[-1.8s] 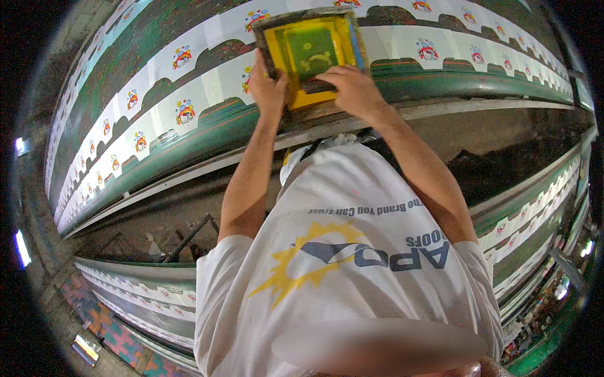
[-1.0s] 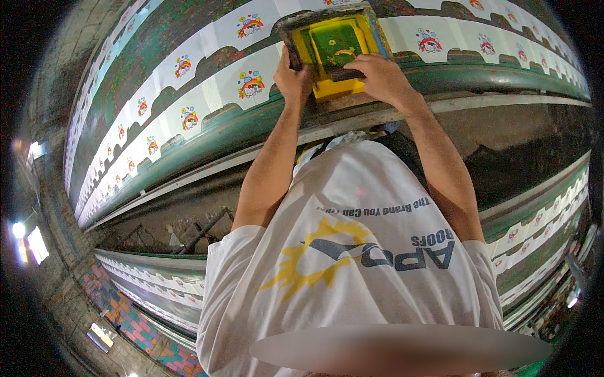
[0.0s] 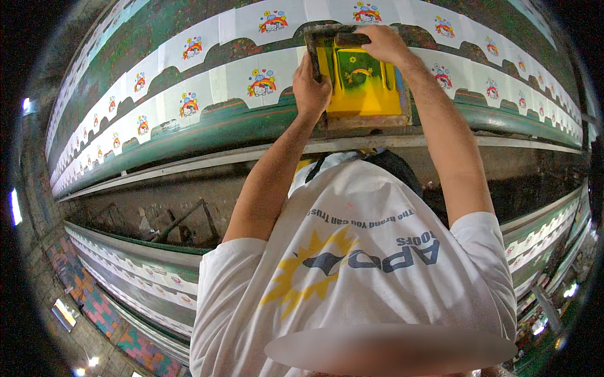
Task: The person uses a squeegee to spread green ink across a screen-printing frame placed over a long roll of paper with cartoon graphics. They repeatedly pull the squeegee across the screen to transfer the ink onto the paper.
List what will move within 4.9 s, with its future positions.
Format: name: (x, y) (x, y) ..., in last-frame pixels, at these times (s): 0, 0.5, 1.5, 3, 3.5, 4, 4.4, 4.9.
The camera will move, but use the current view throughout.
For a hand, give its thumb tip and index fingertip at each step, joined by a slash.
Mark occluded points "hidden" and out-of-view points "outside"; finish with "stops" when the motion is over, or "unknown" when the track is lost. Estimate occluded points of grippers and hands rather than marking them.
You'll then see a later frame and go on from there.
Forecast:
wooden screen-printing frame: (359, 75) (356, 75) (345, 72) (425, 77) (423, 75) (426, 77) (430, 81) (422, 78)
small wooden squeegee: (354, 39) (359, 103) (350, 102) (437, 101) (434, 102) (435, 89) (432, 49) (433, 100)
left hand: (323, 76)/(311, 50) (325, 76)/(304, 50) (312, 77)/(293, 53) (399, 79)/(386, 51) (396, 79)/(383, 52) (400, 82)/(386, 52) (399, 80)/(392, 53) (394, 74)/(383, 51)
right hand: (362, 46)/(355, 31) (376, 113)/(361, 97) (363, 115)/(352, 98) (445, 116)/(438, 97) (442, 114)/(436, 97) (447, 101)/(437, 84) (439, 56)/(429, 44) (444, 110)/(434, 93)

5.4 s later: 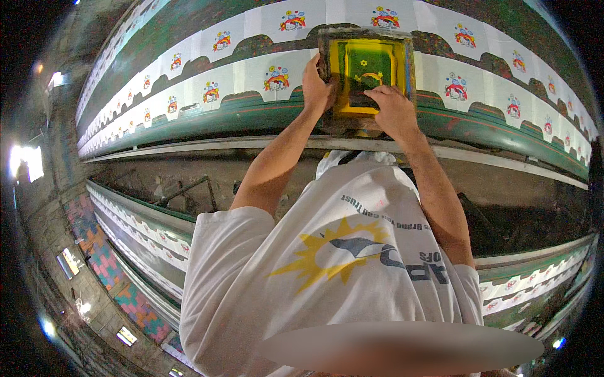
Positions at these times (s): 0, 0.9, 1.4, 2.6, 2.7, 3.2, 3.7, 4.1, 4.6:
wooden screen-printing frame: (366, 78) (370, 77) (442, 86) (444, 88) (444, 88) (433, 86) (435, 87) (441, 88) (479, 92)
small wooden squeegee: (365, 98) (372, 101) (446, 112) (445, 69) (444, 61) (437, 104) (441, 109) (445, 110) (481, 114)
left hand: (340, 77)/(317, 54) (337, 79)/(322, 52) (413, 84)/(401, 53) (414, 86)/(405, 58) (412, 84)/(406, 57) (404, 84)/(396, 57) (402, 84)/(398, 57) (409, 87)/(403, 58) (453, 90)/(451, 61)
right hand: (383, 108)/(368, 92) (384, 116)/(375, 95) (446, 135)/(448, 103) (457, 84)/(447, 67) (456, 70)/(446, 56) (450, 119)/(443, 100) (452, 122)/(445, 103) (454, 126)/(447, 104) (486, 133)/(485, 109)

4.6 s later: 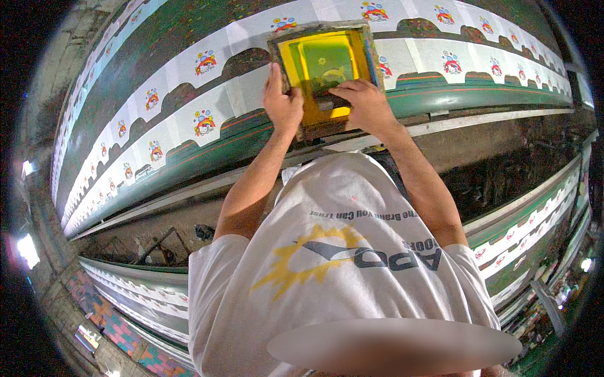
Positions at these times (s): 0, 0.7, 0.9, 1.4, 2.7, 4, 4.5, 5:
wooden screen-printing frame: (326, 75) (366, 71) (367, 72) (368, 72) (358, 73) (425, 66) stops
small wooden squeegee: (331, 98) (374, 90) (376, 91) (369, 61) (368, 102) (439, 90) (446, 91) (447, 89)
left hand: (294, 89)/(274, 64) (339, 80)/(318, 58) (340, 81)/(319, 58) (341, 79)/(321, 57) (326, 80)/(309, 59) (398, 70)/(384, 45) (404, 68)/(387, 45) (408, 70)/(390, 47)
right hand: (349, 115)/(333, 91) (394, 100)/(376, 82) (395, 102)/(378, 84) (383, 67)/(369, 53) (384, 105)/(372, 92) (452, 98)/(439, 82) (457, 102)/(448, 83) (459, 99)/(450, 81)

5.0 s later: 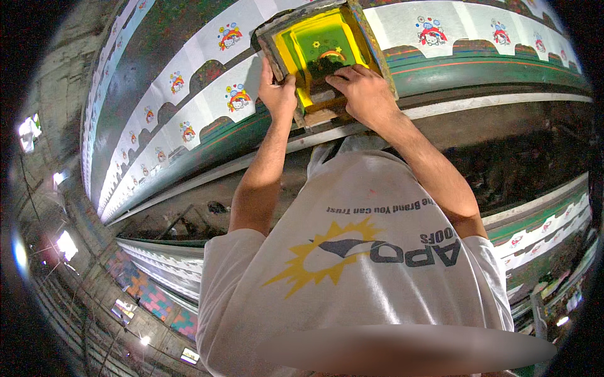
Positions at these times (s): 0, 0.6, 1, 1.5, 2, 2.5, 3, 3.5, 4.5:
wooden screen-printing frame: (326, 60) (334, 58) (331, 57) (330, 58) (401, 36) (415, 34) (412, 34) (419, 36) (421, 36)
small wooden squeegee: (327, 90) (319, 30) (326, 43) (334, 86) (413, 66) (426, 60) (425, 60) (421, 32) (435, 62)
left hand: (291, 74)/(266, 57) (298, 72)/(272, 55) (302, 70)/(275, 53) (298, 71)/(272, 53) (369, 46)/(342, 20) (382, 42)/(356, 17) (380, 43)/(353, 18) (386, 43)/(361, 18) (391, 45)/(365, 21)
right hand: (353, 97)/(332, 78) (333, 32)/(316, 21) (338, 46)/(323, 34) (361, 93)/(335, 76) (432, 78)/(415, 55) (444, 72)/(430, 52) (442, 71)/(428, 52) (438, 42)/(423, 25) (452, 75)/(436, 53)

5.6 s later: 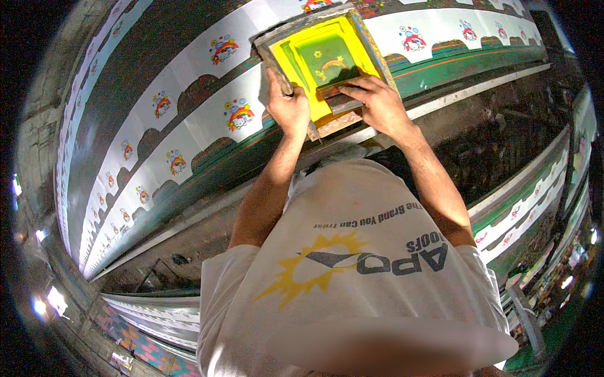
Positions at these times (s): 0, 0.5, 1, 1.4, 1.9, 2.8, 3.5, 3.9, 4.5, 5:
wooden screen-printing frame: (327, 69) (328, 69) (329, 70) (327, 70) (327, 69) (399, 43) (402, 44) (399, 43) (395, 43) (400, 45)
small wooden squeegee: (340, 95) (340, 100) (311, 39) (327, 60) (343, 90) (411, 70) (413, 67) (410, 67) (385, 14) (413, 66)
left hand: (296, 88)/(268, 69) (291, 90)/(267, 69) (292, 88)/(268, 68) (297, 87)/(269, 69) (300, 84)/(271, 67) (372, 54)/(348, 33) (376, 50)/(353, 28) (371, 54)/(348, 30) stops
right hand: (362, 107)/(342, 88) (357, 110)/(340, 90) (325, 41)/(310, 32) (343, 64)/(324, 54) (364, 95)/(341, 82) (429, 81)/(413, 61) (429, 73)/(412, 59) (426, 73)/(411, 58) (399, 19)/(385, 9) (428, 72)/(411, 57)

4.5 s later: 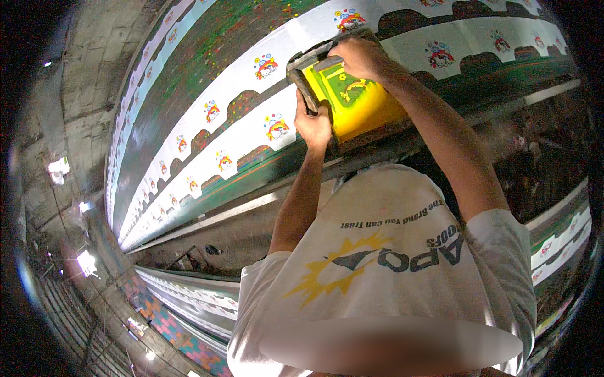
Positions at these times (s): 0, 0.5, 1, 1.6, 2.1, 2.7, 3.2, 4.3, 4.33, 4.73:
wooden screen-printing frame: (351, 88) (355, 89) (352, 88) (415, 54) (424, 58) (426, 57) (429, 60) (430, 58) (434, 55) (481, 42)
small wooden squeegee: (330, 61) (363, 113) (360, 111) (428, 84) (436, 81) (436, 76) (411, 28) (445, 81) (449, 78) (492, 64)
left hand: (322, 106)/(298, 89) (328, 101)/(302, 87) (327, 102)/(300, 87) (386, 77)/(360, 54) (398, 70)/(373, 49) (399, 70)/(376, 50) (402, 70)/(378, 51) (407, 72)/(383, 50) (411, 70)/(388, 47) (459, 50)/(440, 25)
right hand: (346, 63)/(331, 55) (381, 117)/(361, 103) (379, 116)/(361, 103) (448, 94)/(428, 78) (453, 91)/(438, 75) (453, 85)/(436, 67) (424, 32)/(412, 22) (463, 90)/(446, 72) (467, 88)/(451, 71) (503, 73)/(491, 57)

